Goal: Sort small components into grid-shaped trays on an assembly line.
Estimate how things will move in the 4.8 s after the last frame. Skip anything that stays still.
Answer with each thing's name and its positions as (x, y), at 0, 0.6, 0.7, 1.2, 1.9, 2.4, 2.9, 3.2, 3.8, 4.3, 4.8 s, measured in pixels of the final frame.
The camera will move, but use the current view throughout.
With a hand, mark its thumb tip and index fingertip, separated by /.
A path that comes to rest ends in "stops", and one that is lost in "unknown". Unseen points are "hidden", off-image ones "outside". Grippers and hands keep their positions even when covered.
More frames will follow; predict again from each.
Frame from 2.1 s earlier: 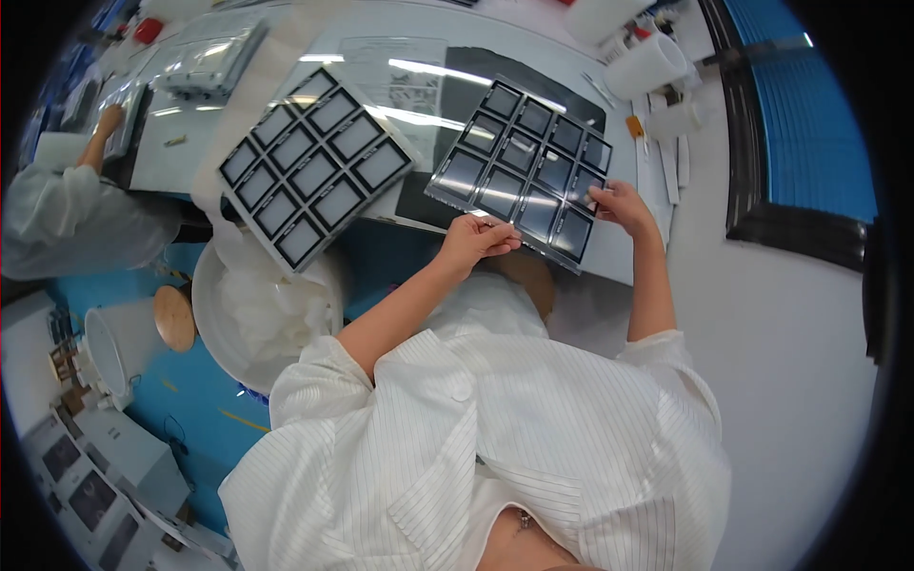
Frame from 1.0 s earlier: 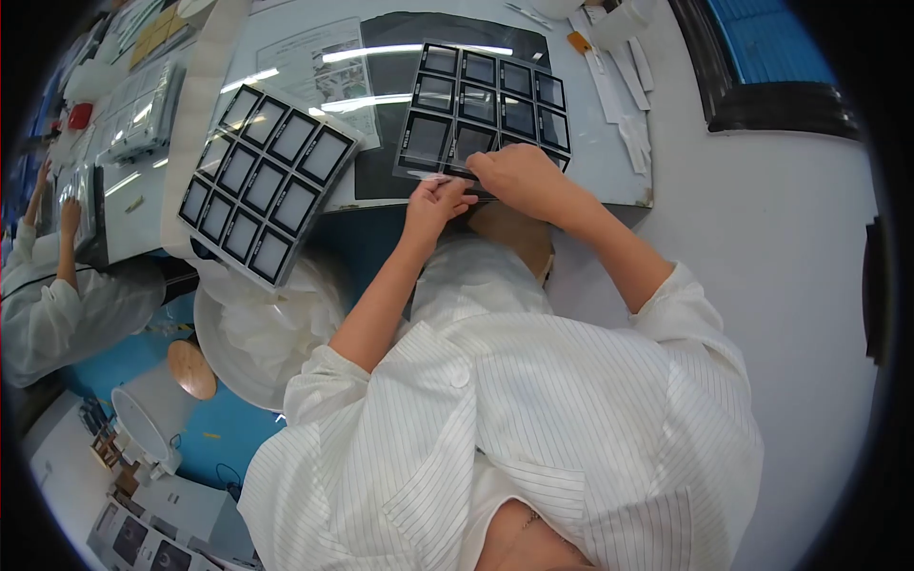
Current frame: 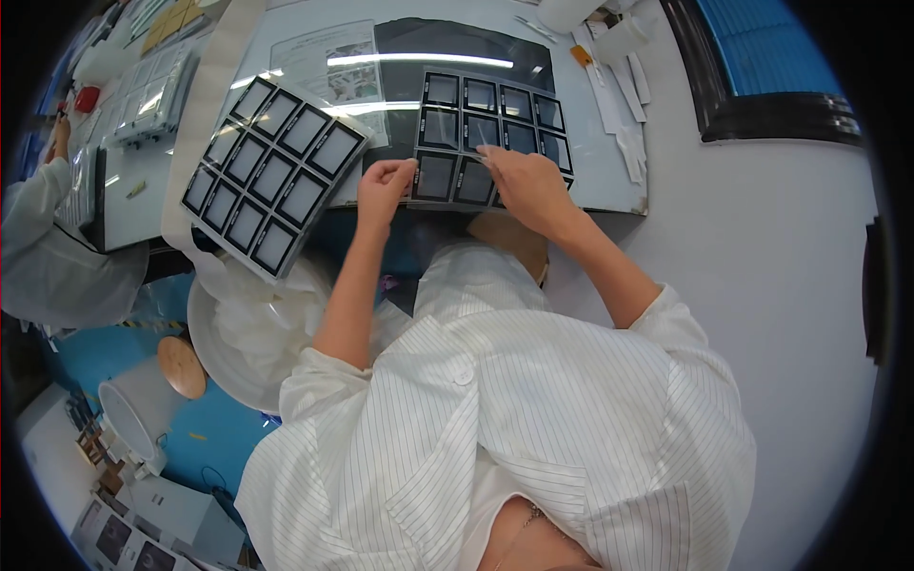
clear sheet with twelve black frames: (493, 138) (519, 131) (518, 131) (509, 129) (490, 149) (492, 134) stops
clear plastic trim lattice: hidden hidden hidden hidden hidden (507, 55) (507, 29) (528, 14) (496, 30) (487, 35) (475, 33)
left hand: (407, 160)/(403, 163) (486, 163)/(493, 150) (486, 162)/(492, 149) (476, 171)/(482, 161) (479, 180)/(460, 145) (492, 186)/(474, 135) (492, 167)/(489, 119) (492, 169)/(491, 123) (449, 67)/(445, 75) (451, 80)/(448, 80) (450, 82)/(446, 84)
right hand: (490, 167)/(485, 155) (503, 144)/(512, 118) (498, 145)/(510, 122) (516, 129)/(514, 127) (481, 128)/(497, 125) (537, 18)/(551, 22) outside outside outside outside outside

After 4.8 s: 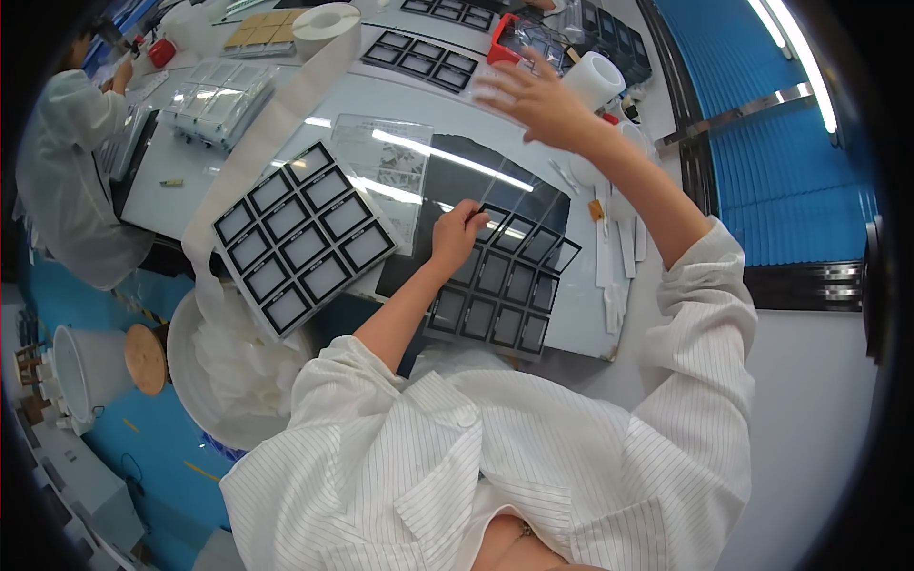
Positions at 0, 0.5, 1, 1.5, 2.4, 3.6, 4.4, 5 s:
clear sheet with twelve black frames: (506, 277) (503, 285) (486, 280) (492, 280) (501, 281) (495, 280) (500, 286) (494, 288)
clear plastic trim lattice: (520, 183) (512, 168) outside (218, 514) hidden hidden hidden hidden
left hand: (483, 215)/(479, 215) (465, 222)/(462, 227) (471, 211)/(451, 195) (377, 370)/(376, 364) (408, 341)/(403, 341) (418, 334)/(424, 347) (450, 287)/(446, 285) (491, 199)/(490, 189)
right hand: (525, 131)/(487, 96) (549, 141)/(556, 135) outside (174, 454)/(180, 461) (511, 188)/(515, 182) (508, 161)/(513, 160) (523, 152)/(525, 149) (526, 197)/(529, 197)

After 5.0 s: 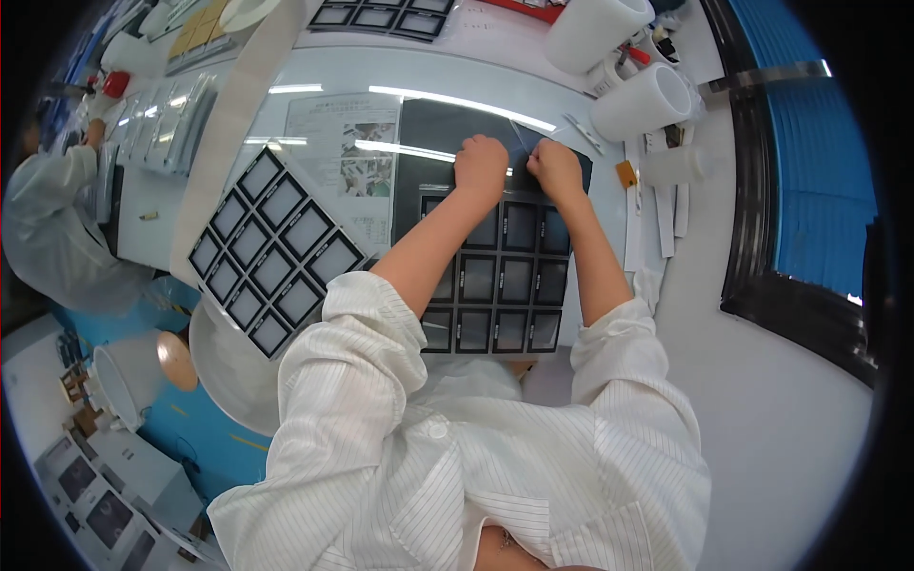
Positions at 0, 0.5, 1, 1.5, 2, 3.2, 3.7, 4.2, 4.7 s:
clear sheet with twelve black frames: (497, 276) (492, 274) (492, 260) (508, 253) (500, 253) (467, 95) (473, 83) stops
thin clear plastic strip: (518, 146) (516, 144) (374, 331) hidden hidden hidden hidden hidden hidden
left hand: (486, 166)/(484, 155) (483, 162)/(484, 161) (342, 308)/(332, 306) (279, 419)/(280, 421) (451, 342)/(460, 341) (399, 176)/(390, 162) (275, 338)/(255, 339) (271, 336)/(253, 337) (201, 300)/(196, 294)
right hand: (532, 159)/(537, 158) (522, 153)/(532, 149) (504, 180)/(502, 166) (486, 183)/(493, 178) (500, 181)/(505, 184) (485, 109)/(491, 87) (282, 169)/(274, 127) (290, 170)/(278, 133) (256, 144)/(262, 144)

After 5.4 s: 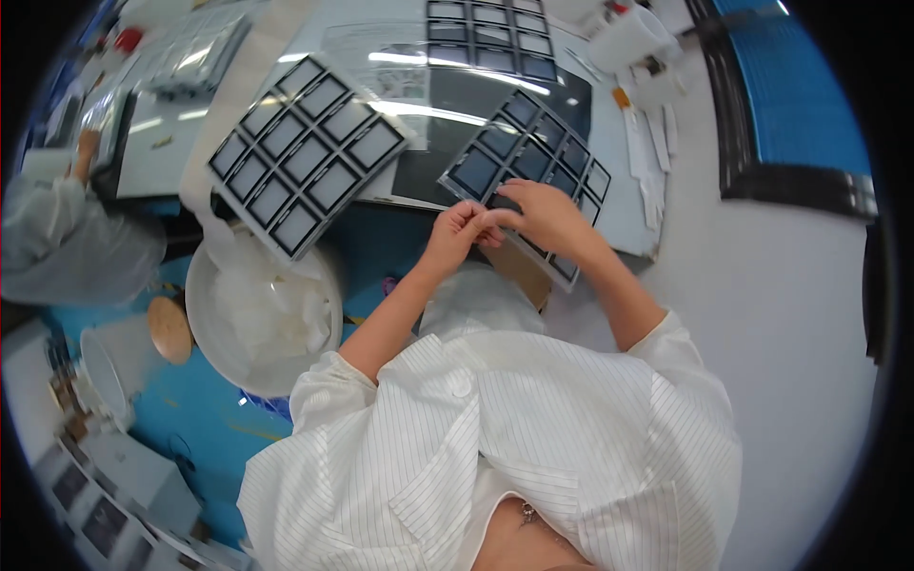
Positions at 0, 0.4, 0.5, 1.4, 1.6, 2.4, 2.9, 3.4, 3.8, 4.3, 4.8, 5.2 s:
clear sheet with twelve black frames: (531, 178) (561, 182) (561, 186) (535, 188) (528, 184) (532, 187) (523, 185) stops
clear plastic trim lattice: hidden hidden hidden hidden hidden (551, 170) (543, 175) (513, 204) (507, 210) (509, 187) (511, 200) (526, 192)
left hand: (487, 214)/(489, 222) (527, 201)/(530, 207) (523, 206)/(526, 211) (480, 203)/(500, 222) (474, 205)/(497, 220) (530, 192)/(541, 179) (522, 200)/(532, 186) (512, 212)/(519, 199) (505, 216)/(513, 205) (494, 217)/(502, 212) (441, 174)/(431, 163) (474, 158)/(466, 152)
right hand: (495, 209)/(507, 188) (541, 220)/(544, 199) (542, 218)/(550, 208) (513, 215)/(520, 203) (538, 217)/(546, 196) (610, 253)/(611, 215) (590, 237)/(592, 225) (586, 229)/(584, 217) (570, 225)/(568, 214) (583, 201)/(575, 191) (586, 218)/(574, 213) (599, 217)/(581, 213)

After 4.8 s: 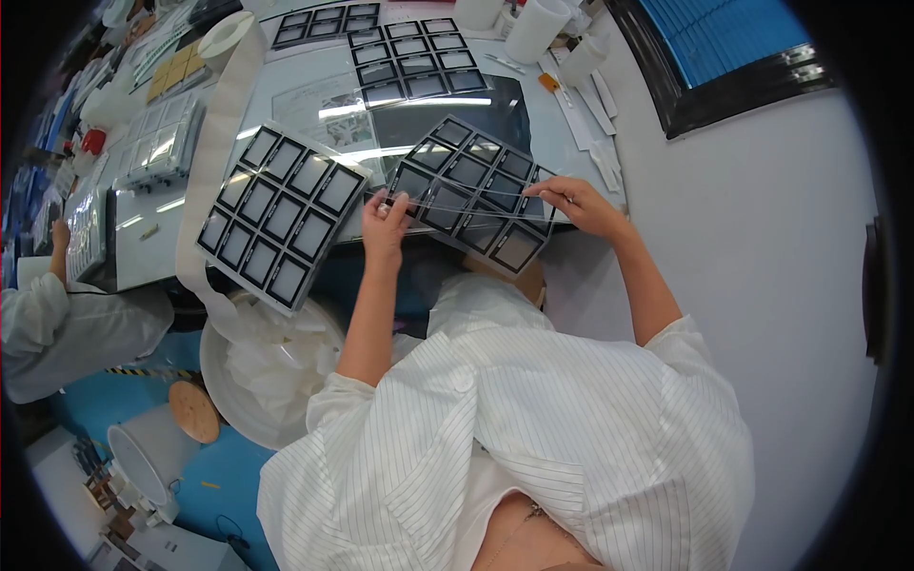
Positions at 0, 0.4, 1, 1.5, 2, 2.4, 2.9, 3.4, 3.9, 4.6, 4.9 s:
clear sheet with twelve black frames: (474, 190) (473, 189) (471, 211) (471, 192) (461, 200) (473, 242) (349, 364) (386, 520) (403, 537) (395, 532) (403, 522)
clear plastic trim lattice: (468, 203) (477, 190) (485, 175) (479, 186) (499, 138) (481, 134) outside outside outside stops
left hand: (403, 199)/(392, 193) (426, 176)/(419, 173) (419, 195)/(426, 184) (425, 179)/(428, 171) (416, 188)/(419, 174) (409, 237)/(422, 226) (339, 378)/(341, 356) (392, 535)/(383, 526) (402, 552)/(396, 545) (383, 536)/(376, 529) (392, 529)/(386, 522)
right hand: (540, 196)/(528, 196) (549, 190)/(533, 193) (567, 151)/(549, 157) (571, 144)/(554, 151) (600, 96)/(578, 97) (633, 65)/(611, 63) outside (219, 491)/(229, 493) (330, 530)/(325, 517) (354, 555)/(347, 557) (311, 530)/(322, 528)

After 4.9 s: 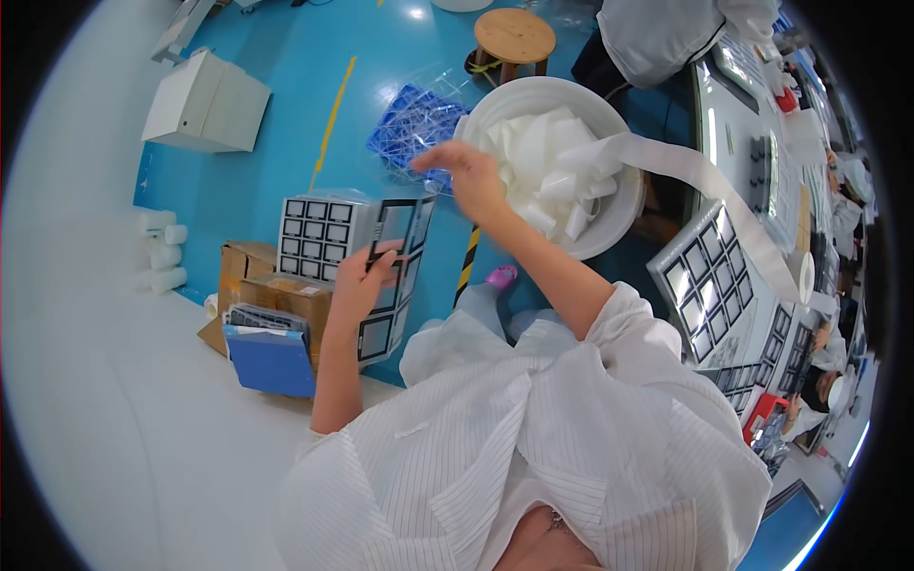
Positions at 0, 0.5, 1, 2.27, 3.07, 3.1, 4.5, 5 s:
clear sheet with twelve black frames: (396, 274) (332, 250) (290, 314) (721, 426) (732, 406) (732, 406) (727, 400) (741, 405)
left hand: (391, 256)/(397, 246) (295, 290)/(299, 281) (291, 285)/(295, 273) (713, 369)/(704, 368) (728, 360)/(720, 349) (728, 360)/(719, 349) (724, 360)/(723, 349) (719, 297)/(725, 293)
right hand: (444, 151)/(430, 161) (479, 28)/(457, 38) (430, 74)/(433, 56) (715, 455)/(706, 453) (726, 431)/(717, 431) (726, 431)/(717, 431) (719, 430)/(713, 434) (711, 356)/(714, 353)

